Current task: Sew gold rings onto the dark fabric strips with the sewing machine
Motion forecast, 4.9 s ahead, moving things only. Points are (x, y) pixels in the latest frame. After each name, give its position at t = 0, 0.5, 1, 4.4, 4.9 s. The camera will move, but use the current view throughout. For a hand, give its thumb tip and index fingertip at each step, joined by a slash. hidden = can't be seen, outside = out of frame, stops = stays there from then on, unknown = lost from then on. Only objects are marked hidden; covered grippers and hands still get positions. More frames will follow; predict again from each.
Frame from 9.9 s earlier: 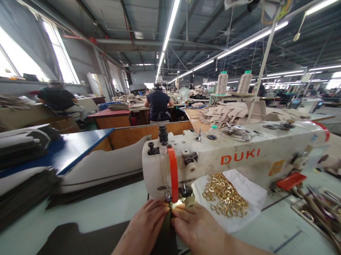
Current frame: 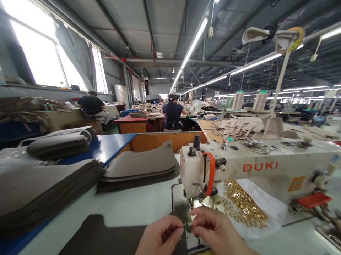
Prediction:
dark fabric panel: (125, 242) (125, 242) (125, 242) hidden (133, 254)
gold ring with dark fabric loop: (188, 227) (189, 229) (187, 234) (183, 231) (188, 227)
right hand: (192, 232)/(187, 221) (193, 238)/(191, 233) (188, 238)/(190, 237) (193, 232)/(192, 235) (190, 229)/(193, 231)

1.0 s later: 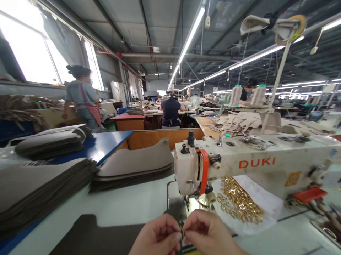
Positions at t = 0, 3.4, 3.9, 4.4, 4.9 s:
dark fabric panel: (120, 241) hidden (126, 254) (125, 253) (126, 252)
gold ring with dark fabric loop: (182, 232) (178, 230) (183, 225) (184, 226) (185, 227)
right hand: (183, 237)/(184, 236) (188, 230)/(187, 234) (185, 227)/(188, 230) (194, 237)/(191, 242) (192, 239)/(192, 243)

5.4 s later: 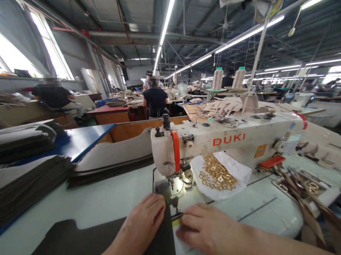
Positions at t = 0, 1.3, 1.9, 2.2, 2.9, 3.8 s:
dark fabric panel: (109, 237) (111, 234) (108, 238) (120, 221) (124, 210) (123, 217)
left hand: (162, 204)/(167, 211) (166, 205)/(169, 213) (160, 207)/(171, 210) (167, 195)/(175, 200) (169, 184)/(174, 188) (167, 195)/(172, 187)
right hand: (185, 241)/(181, 237) (168, 236)/(170, 232) (170, 227)/(169, 222) (176, 215)/(177, 211) (176, 202)/(177, 202) (176, 211)/(174, 209)

